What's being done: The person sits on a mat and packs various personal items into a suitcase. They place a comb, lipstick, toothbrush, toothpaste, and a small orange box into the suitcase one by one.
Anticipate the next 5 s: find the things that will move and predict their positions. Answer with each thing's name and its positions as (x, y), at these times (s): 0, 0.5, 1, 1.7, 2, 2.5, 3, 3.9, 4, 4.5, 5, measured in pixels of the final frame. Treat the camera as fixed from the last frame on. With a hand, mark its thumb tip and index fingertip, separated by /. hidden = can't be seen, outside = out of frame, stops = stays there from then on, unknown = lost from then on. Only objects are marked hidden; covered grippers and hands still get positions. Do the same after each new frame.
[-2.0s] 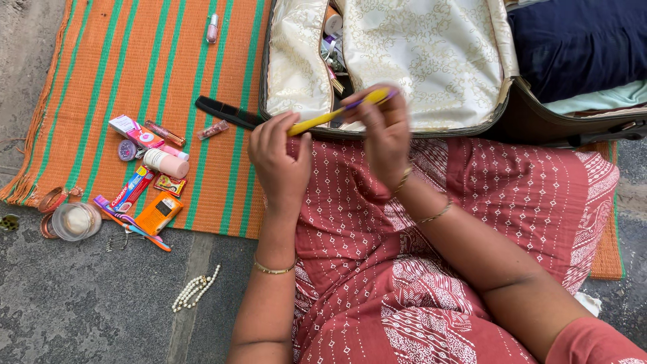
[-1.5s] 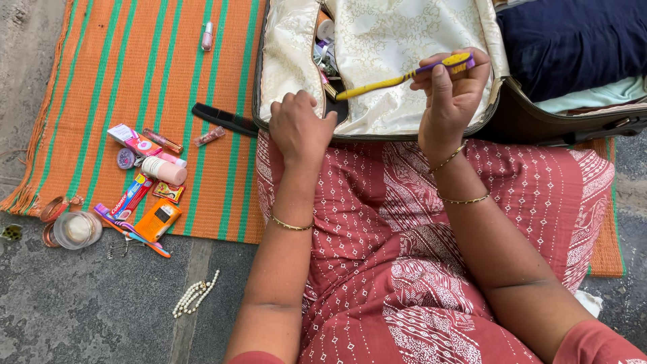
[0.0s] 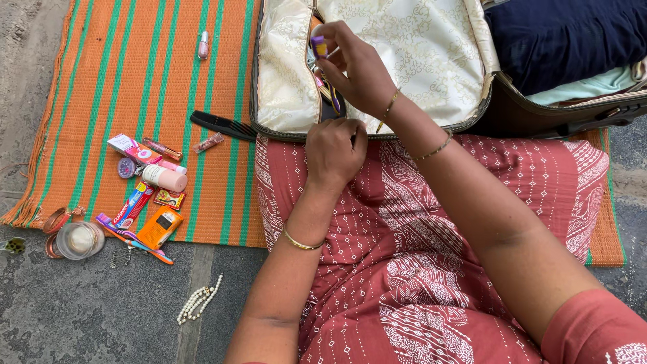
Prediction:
yellow and purple toothbrush: (326, 69) (314, 75) (301, 94) (313, 103) hidden hidden hidden hidden hidden hidden hidden
left hand: (361, 125)/(358, 125) (355, 128)/(343, 130) (348, 123)/(341, 122) (343, 124)/(338, 126) (347, 128)/(343, 128) (333, 119)/(327, 120) (323, 119)/(320, 118) (247, 164)/(238, 168) (247, 167)/(240, 169) (242, 177)/(237, 173) (182, 219)/(158, 218)
right hand: (320, 62)/(321, 34) (300, 67)/(278, 36) (308, 101)/(290, 97) (316, 110)/(312, 109) (341, 110)/(347, 113) (316, 107)/(322, 103) (332, 129)/(319, 114) (260, 184)/(234, 160) (259, 184)/(233, 162) (265, 190)/(238, 167) (258, 203)/(233, 189)

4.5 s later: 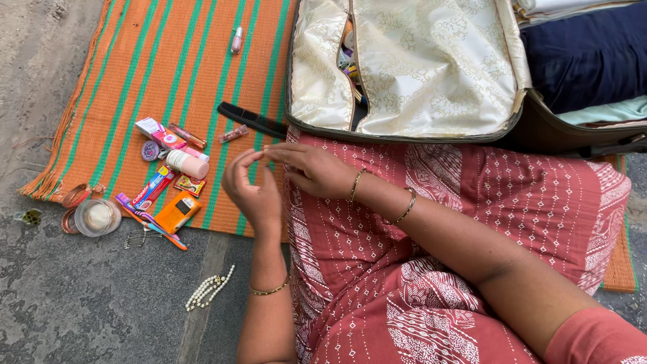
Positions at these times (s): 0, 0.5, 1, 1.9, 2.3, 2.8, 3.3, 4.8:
blue and orange toothbrush: (159, 230) (159, 230) (159, 230) (148, 229) (145, 226) (137, 222) (190, 151) (420, 63)
left hand: (265, 163)/(262, 159) (200, 202)/(177, 199) (189, 218)/(167, 222) (193, 228)/(178, 231) (182, 227)/(168, 227) (149, 233)/(145, 222) (183, 190)/(179, 173) (331, 105)/(321, 94)
right hand: (289, 177)/(265, 152) (280, 190)/(257, 174) (279, 194)/(258, 178) (281, 195)/(262, 181) (281, 193)/(263, 179) (280, 190)/(265, 177) (278, 178)/(263, 152) (418, 67)/(486, 31)

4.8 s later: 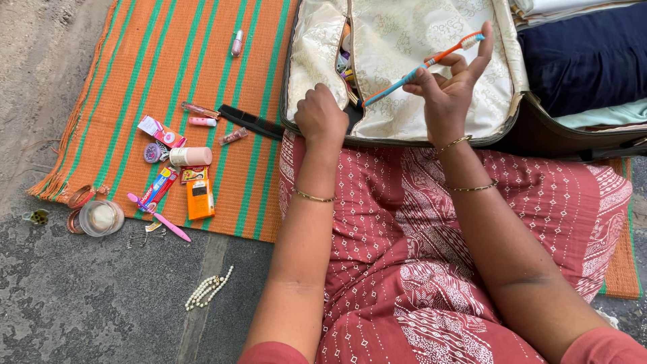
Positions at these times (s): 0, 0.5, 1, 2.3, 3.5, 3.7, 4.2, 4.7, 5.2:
blue and orange toothbrush: (423, 68) (392, 102) (355, 80) hidden hidden hidden hidden hidden hidden
pink and purple toothbrush: (160, 217) (160, 217) (160, 217) (160, 217) (160, 217) (151, 227) (157, 223) (212, 164) (263, 142)
left hand: (334, 109)/(324, 98) (327, 95)/(323, 96) (326, 93)/(323, 95) (313, 135)/(300, 120) (191, 243)/(162, 239) (195, 242)/(169, 240) (180, 239)/(163, 238) (208, 224)/(201, 213) (266, 199)/(257, 192)
right hand: (421, 71)/(489, 36) (410, 76)/(419, 61) (370, 98)/(367, 87) (321, 151)/(306, 140) (215, 241)/(186, 241) (225, 250)/(200, 245) (221, 259)/(196, 252) (204, 202)/(190, 176) (253, 167)/(263, 119)

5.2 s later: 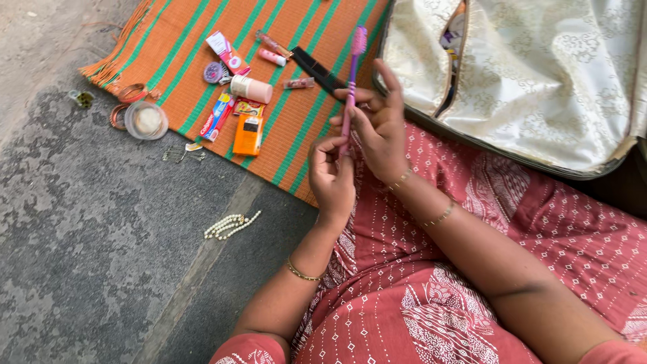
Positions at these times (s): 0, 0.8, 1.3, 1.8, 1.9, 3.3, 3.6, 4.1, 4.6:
pink and purple toothbrush: (351, 91) (492, 82) (448, 88) (424, 84) (424, 84) hidden hidden hidden hidden
left hand: (348, 147)/(342, 136) (454, 114)/(431, 86) (444, 112)/(427, 72) (435, 116)/(429, 71) (434, 117)/(429, 72) (435, 113)/(436, 84) (435, 109)/(437, 80) (395, 123)/(379, 97) (332, 141)/(315, 121)
right hand: (352, 109)/(381, 62) (496, 88)/(502, 65) (455, 98)/(456, 75) (445, 90)/(438, 77) (448, 95)/(441, 87) (443, 101)/(444, 73) (448, 100)/(443, 74) (388, 129)/(382, 86) (323, 153)/(315, 112)

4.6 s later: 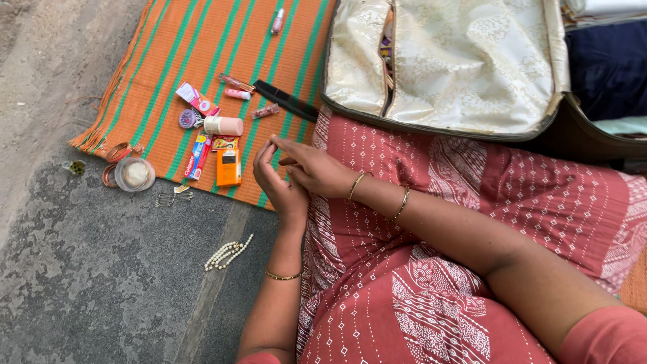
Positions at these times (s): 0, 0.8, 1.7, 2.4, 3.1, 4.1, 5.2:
black comb: (286, 100) (286, 100) (286, 100) (284, 112) (280, 135) (315, 100) (446, 117)
left hand: (294, 157)/(275, 143) (261, 178)/(250, 165) (304, 154)/(299, 132) (289, 163)/(300, 136) (290, 165)/(276, 156) (315, 159)/(307, 145) (382, 125)/(376, 107)
right hand: (291, 170)/(274, 135) (276, 186)/(254, 158) (281, 169)/(258, 149) (282, 175)/(257, 158) (272, 184)/(253, 169) (311, 163)/(304, 121) (413, 153)/(427, 106)

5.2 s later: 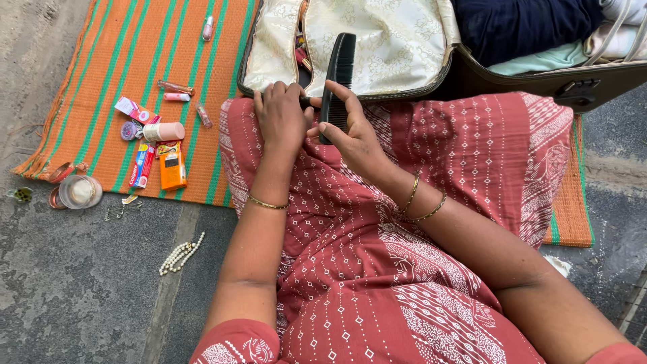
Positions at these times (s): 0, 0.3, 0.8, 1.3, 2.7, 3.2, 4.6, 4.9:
black comb: (338, 88) (333, 79) (337, 74) (330, 78) hidden hidden hidden hidden
suitcase with cream lining: (349, 35) (360, 37) (361, 31) (355, 36) (351, 50) stops
left hand: (308, 110)/(299, 94) (320, 121)/(310, 114) (320, 108)/(318, 94) (302, 98)/(285, 78) (302, 108)/(301, 103) (300, 106)/(289, 78) (264, 96)/(248, 75) (226, 96)/(220, 80)
right hand: (324, 126)/(329, 83) (321, 112)/(330, 70) (329, 103)/(351, 66) (333, 95)/(335, 74) (305, 105)/(296, 89) (302, 108)/(294, 89) (254, 89)/(242, 99) (237, 111)/(231, 108)

